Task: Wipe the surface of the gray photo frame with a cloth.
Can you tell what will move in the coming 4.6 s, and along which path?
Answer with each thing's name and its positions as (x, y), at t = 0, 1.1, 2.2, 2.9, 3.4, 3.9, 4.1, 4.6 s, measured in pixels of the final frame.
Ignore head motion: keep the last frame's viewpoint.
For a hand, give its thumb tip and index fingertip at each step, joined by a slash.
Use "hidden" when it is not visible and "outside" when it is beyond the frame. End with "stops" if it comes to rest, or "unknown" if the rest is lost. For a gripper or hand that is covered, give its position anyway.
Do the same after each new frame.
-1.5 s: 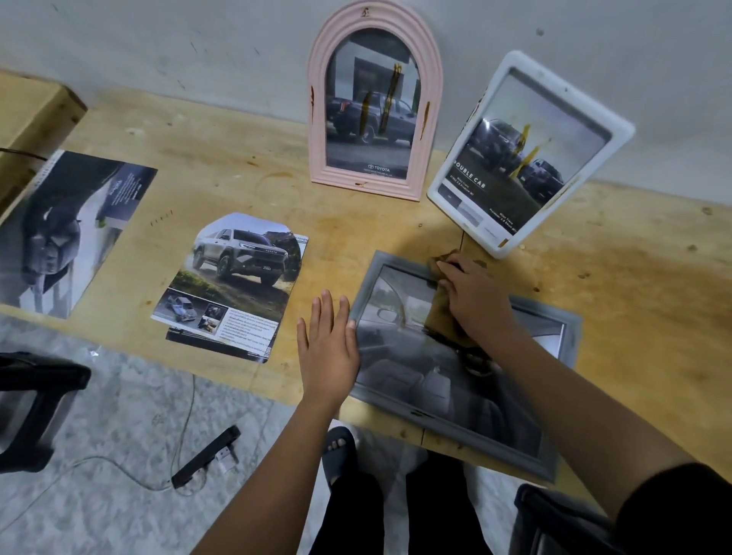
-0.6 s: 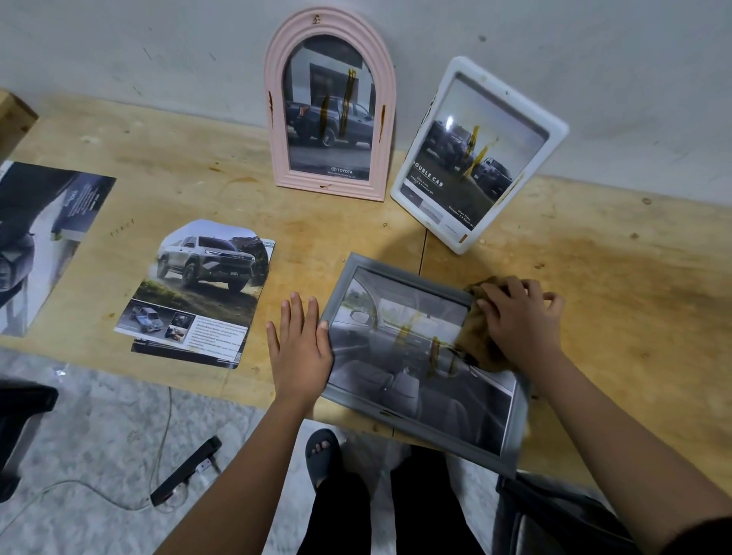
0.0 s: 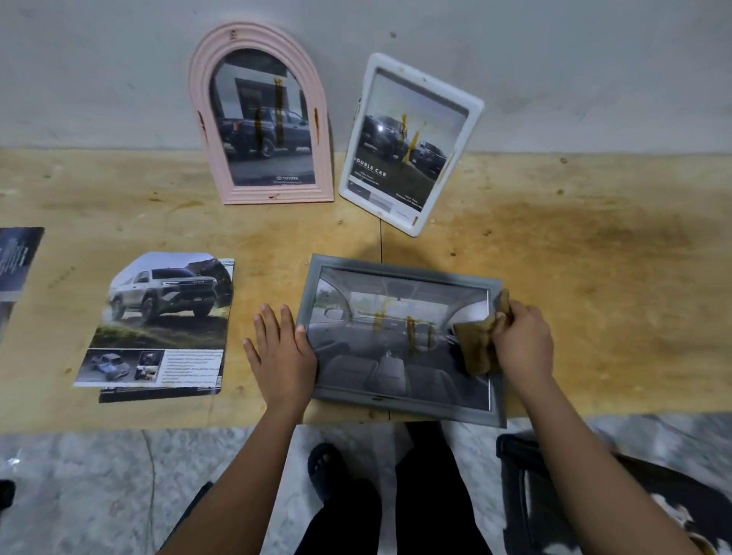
brown cloth: (480, 341) (449, 412) (339, 457) (422, 371) (394, 377) (419, 393) (483, 323) (440, 288)
gray photo frame: (400, 340) (390, 313) (392, 313) (386, 314) (387, 315) (388, 314) (384, 313) (391, 313)
right hand: (506, 315)/(507, 309) (479, 388)/(482, 367) (334, 410)/(321, 391) (423, 381)/(421, 371) (353, 402)/(356, 402) (416, 350)/(409, 339) (492, 286)/(481, 275) (404, 281)/(410, 264)

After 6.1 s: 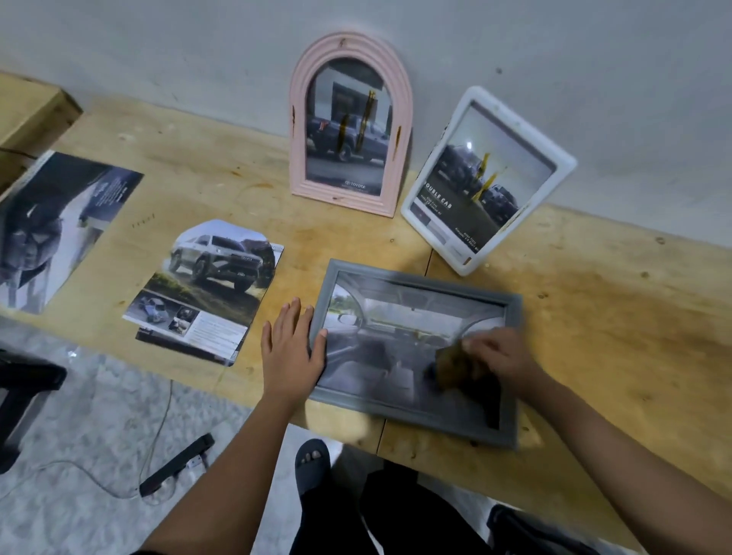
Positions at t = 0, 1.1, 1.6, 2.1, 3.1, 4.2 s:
brown cloth: (455, 364) (390, 324) (403, 368) (391, 427) (424, 419) (393, 423)
gray photo frame: (416, 349) (412, 350) (402, 345) (403, 346) (405, 355) (405, 352)
left hand: (321, 330)/(309, 306) (324, 337)/(315, 324) (323, 334)/(312, 312) stops
right hand: (461, 334)/(473, 360) (364, 322)/(361, 313) (410, 382)/(412, 378) (355, 438)/(374, 404) (418, 439)/(420, 431) (401, 444)/(395, 432)

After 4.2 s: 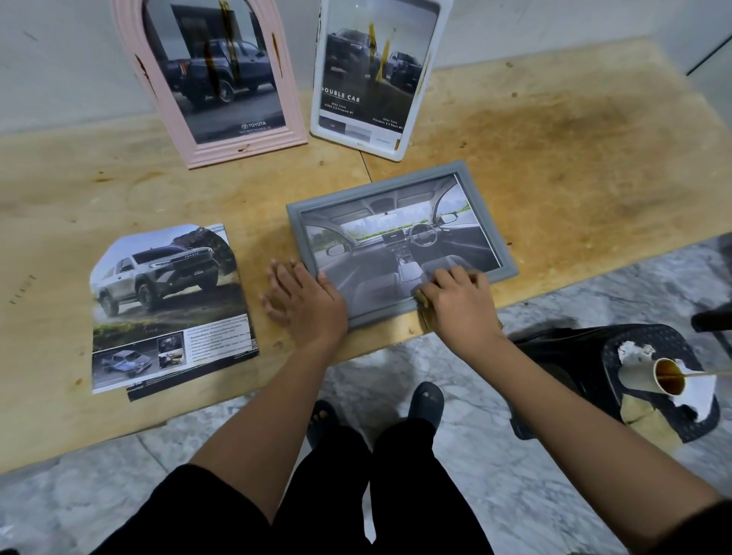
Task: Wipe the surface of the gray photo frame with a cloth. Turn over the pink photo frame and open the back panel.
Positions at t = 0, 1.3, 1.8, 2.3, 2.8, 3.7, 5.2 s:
brown cloth: (426, 302) (431, 309) (403, 346) (553, 182) (522, 222) stops
gray photo frame: (400, 243) (400, 243) (400, 244) (404, 246) (403, 246) (307, 187) outside
left hand: (317, 276)/(292, 263) (318, 275)/(291, 261) (318, 273)/(292, 261) (321, 272)/(297, 262) (322, 282)/(295, 267) (113, 230)/(144, 214) outside
right hand: (441, 312)/(432, 305) (397, 335)/(378, 323) (413, 357)/(401, 360) (564, 183)/(550, 167) (489, 233)/(489, 207) (412, 165)/(423, 144) (52, 68)/(57, 51)

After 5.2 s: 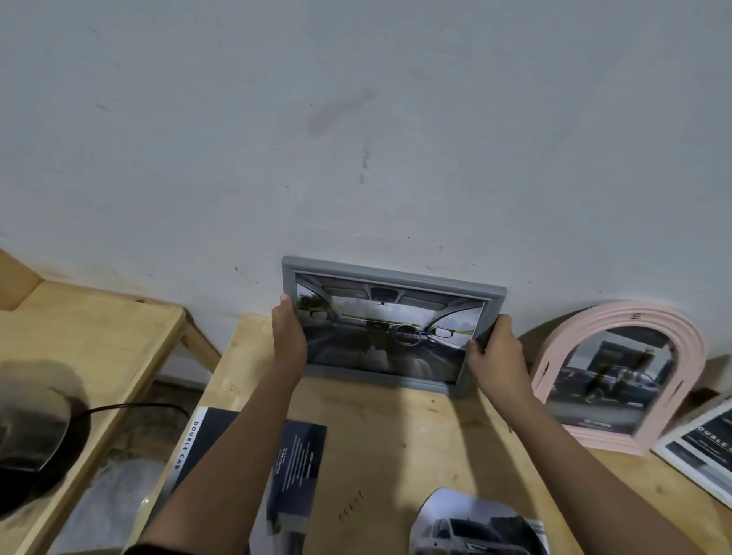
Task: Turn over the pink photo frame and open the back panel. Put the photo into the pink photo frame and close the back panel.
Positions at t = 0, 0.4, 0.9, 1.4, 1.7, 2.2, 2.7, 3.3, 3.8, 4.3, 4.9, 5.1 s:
pink arched photo frame: (615, 378) (615, 378) (603, 374) (716, 533) outside outside outside outside outside outside outside outside
dark pickup photo with white back: (613, 380) (613, 380) (607, 377) hidden hidden hidden hidden hidden hidden outside stops
left hand: (287, 295)/(303, 306) (395, 388)/(395, 373) (557, 319)/(559, 330) (644, 459)/(637, 440) outside/(693, 538) outside/(633, 554) outside outside outside outside outside outside
right hand: (472, 341)/(487, 336) (555, 429)/(570, 419) (688, 387)/(685, 361) outside outside outside outside outside outside outside outside outside

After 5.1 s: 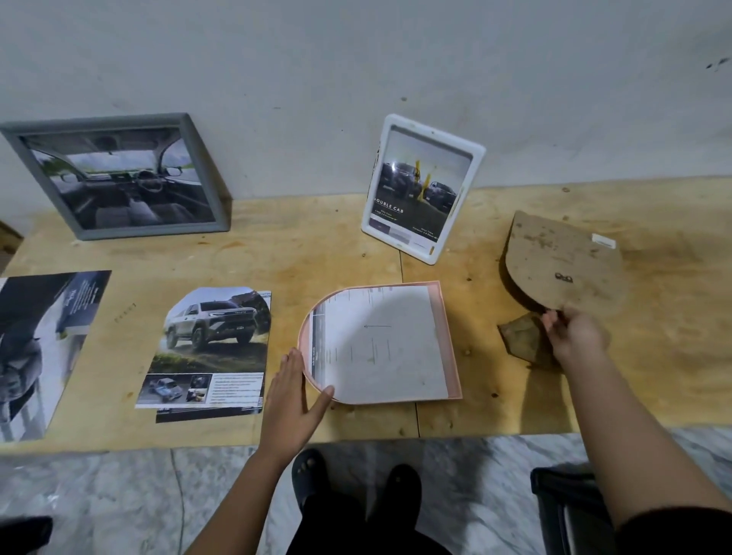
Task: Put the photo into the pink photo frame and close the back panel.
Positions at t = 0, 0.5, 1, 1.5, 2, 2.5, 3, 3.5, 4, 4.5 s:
brown arched back panel: (565, 267) (540, 255) stops
dark pickup photo with white back: (380, 343) (371, 346) (402, 331) (309, 298) (48, 327) (38, 354) stops
arched white pickup photo: (206, 348) (206, 348) (206, 348) (206, 348) (206, 348) (206, 348) (200, 343) (198, 342) (216, 336) (188, 344)
yellow pickup brochure: (206, 414) (206, 414) (206, 414) (206, 414) (206, 414) (206, 414) (206, 414) (206, 411) (219, 384) (236, 340)
left hand: (330, 385)/(295, 345) (335, 390)/(296, 345) (333, 388)/(296, 345) (280, 351)/(278, 332) outside outside (155, 366)/(178, 349) (186, 377)/(184, 336) (209, 334)/(222, 330) (216, 352)/(220, 343)
right hand: (565, 309)/(563, 307) (430, 336)/(432, 329) (445, 319)/(444, 303) (327, 347)/(343, 303) (88, 366)/(96, 356) (29, 384)/(27, 367) (214, 377)/(253, 356) (220, 371)/(219, 359) (239, 343)/(234, 323) (225, 364)/(207, 336)

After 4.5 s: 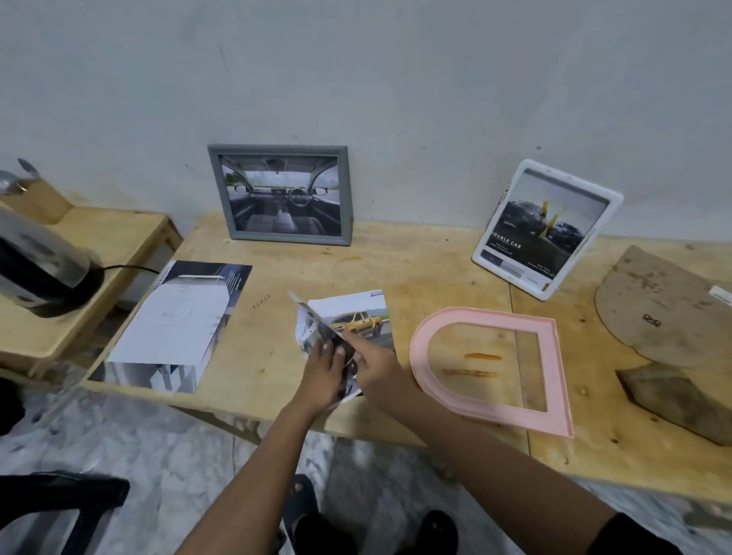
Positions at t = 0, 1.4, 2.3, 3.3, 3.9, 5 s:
brown arched back panel: (666, 307) (666, 307) (674, 308) (542, 369) (484, 363) (485, 362)
arched white pickup photo: (324, 334) (490, 361) (467, 344) (467, 344) hidden hidden
left hand: (348, 345)/(343, 340) (482, 357)/(483, 334) (658, 315)/(629, 333) (473, 345)/(467, 332) (426, 365)/(410, 338) (440, 376)/(413, 341)
right hand: (364, 355)/(347, 329) (537, 378)/(526, 367) (709, 305)/(729, 290) (595, 401)/(595, 401) (537, 386)/(550, 361) (533, 387)/(552, 366)

